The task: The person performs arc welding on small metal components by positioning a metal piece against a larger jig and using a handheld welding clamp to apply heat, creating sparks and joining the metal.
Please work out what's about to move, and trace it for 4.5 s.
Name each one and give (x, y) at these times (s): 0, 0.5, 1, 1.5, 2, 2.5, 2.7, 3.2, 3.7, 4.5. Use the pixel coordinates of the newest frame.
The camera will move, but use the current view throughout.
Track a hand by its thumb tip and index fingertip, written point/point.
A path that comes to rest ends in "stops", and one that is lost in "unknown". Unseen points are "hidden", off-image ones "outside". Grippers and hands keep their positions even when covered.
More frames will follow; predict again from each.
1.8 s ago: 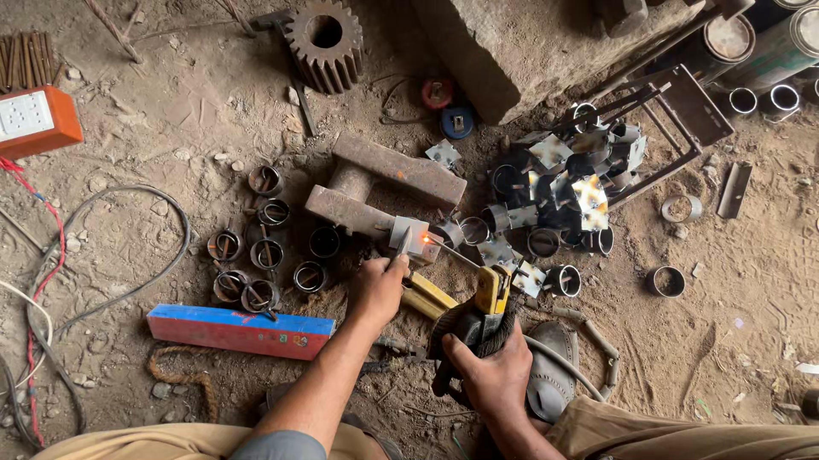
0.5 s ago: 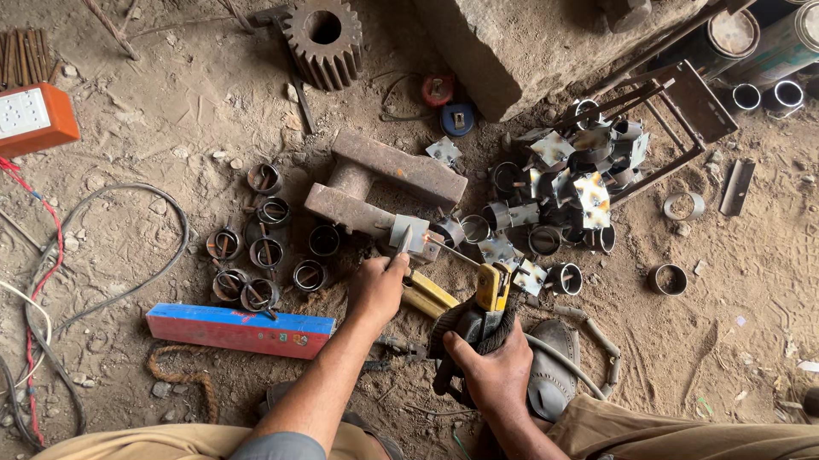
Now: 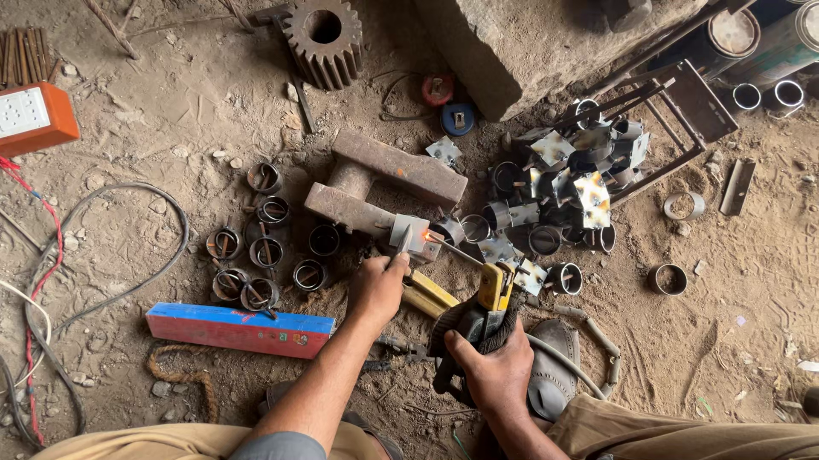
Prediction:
yellow welding electrode holder with black wrapped grip: (493, 303) (493, 304) (497, 300) (492, 299) (491, 299) (503, 294) (499, 281) (483, 270) (476, 267) (477, 267)
right hand: (452, 334)/(479, 320) (454, 335)/(484, 316) (455, 329)/(484, 315) (452, 329)/(479, 317) (451, 332)/(476, 317) (457, 321)/(491, 305) (455, 313)/(482, 300) (445, 310)/(475, 290) stops

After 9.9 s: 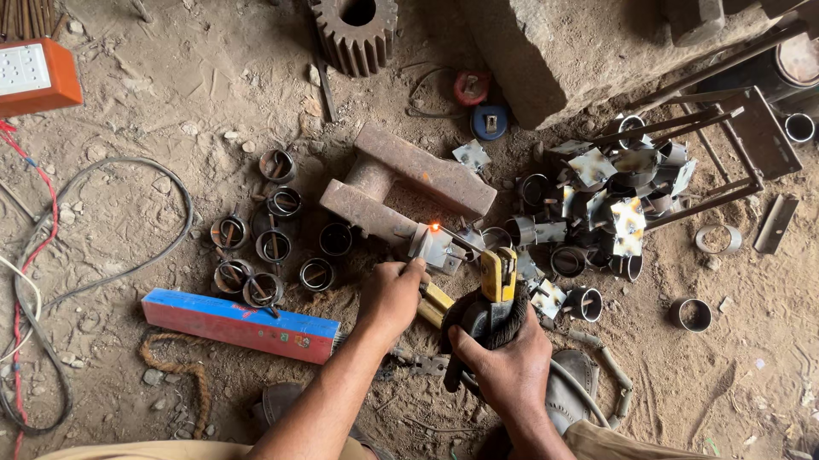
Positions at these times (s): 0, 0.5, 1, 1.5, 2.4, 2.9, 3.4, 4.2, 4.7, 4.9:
right hand: (455, 331)/(485, 308) (459, 336)/(487, 308) (461, 324)/(496, 303) (458, 325)/(490, 298) (453, 327)/(485, 295) (450, 330)/(481, 302) (452, 336)/(481, 308) (450, 331)/(482, 300) (456, 329)/(486, 305) (460, 321)/(494, 293)

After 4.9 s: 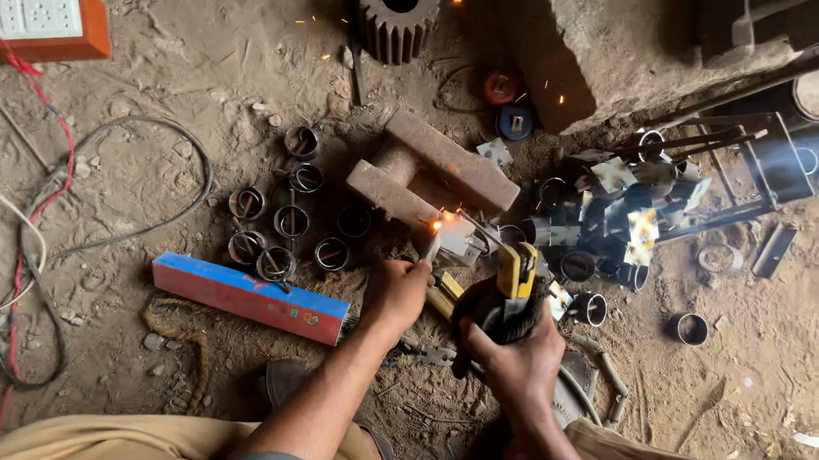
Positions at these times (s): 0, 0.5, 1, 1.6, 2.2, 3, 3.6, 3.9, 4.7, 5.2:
yellow welding electrode holder with black wrapped grip: (514, 285) (519, 295) (505, 310) (501, 310) (498, 309) (554, 293) (561, 287) stops
slim grey metal rod tool: (431, 250) (428, 234) (435, 231) (438, 237) (439, 235) (454, 215) (439, 212) (444, 225) (438, 210) (440, 215)
small square metal plate: (454, 233) (454, 233) (465, 226) (465, 227) (465, 226) (469, 225) (465, 217) (464, 214) (469, 217) (468, 209)
left hand: (428, 263)/(431, 286) (425, 247)/(426, 270) (429, 246)/(426, 268) (431, 250)/(426, 278) (436, 249)/(430, 274) (448, 229)/(445, 257) (435, 234)/(436, 255) (437, 234)/(431, 249) stops
right hand: (470, 325)/(507, 300) (479, 336)/(511, 314) (475, 346)/(510, 323) (474, 347)/(507, 321) (469, 344)/(502, 322) (502, 319)/(538, 309) (505, 311)/(539, 305) (508, 314)/(545, 302) (504, 308)/(540, 300) (503, 307)/(541, 300)

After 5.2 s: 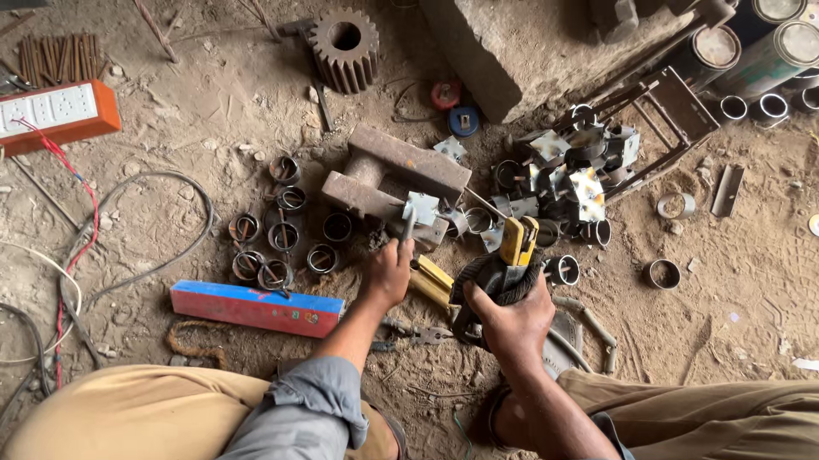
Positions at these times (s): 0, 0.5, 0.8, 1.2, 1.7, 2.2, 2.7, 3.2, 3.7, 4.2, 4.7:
yellow welding electrode holder with black wrapped grip: (516, 254) (521, 253) (515, 246) (482, 211) (464, 202) (485, 193) (493, 203) (475, 250) (466, 253) stops
slim grey metal rod tool: (408, 226) (414, 229) (412, 223) (415, 216) (414, 218) (416, 216) (410, 206) stops
small square metal plate: (421, 208) (423, 207) (423, 203) (425, 196) (424, 196) (420, 194) (419, 190) (422, 186) stops
left hand: (406, 237)/(407, 255) (412, 238)/(405, 257) (414, 232)/(405, 246) (414, 227)/(404, 239) (414, 227)/(406, 240) (411, 221)/(410, 243) (408, 218)/(407, 233) stops
right hand: (467, 284)/(501, 273) (471, 283)/(503, 269) (472, 280)/(501, 269) (452, 247)/(478, 234) (433, 237)/(462, 223) (454, 234)/(479, 219) (460, 240)/(486, 223) (456, 287)/(481, 262) (450, 294)/(479, 270) stops

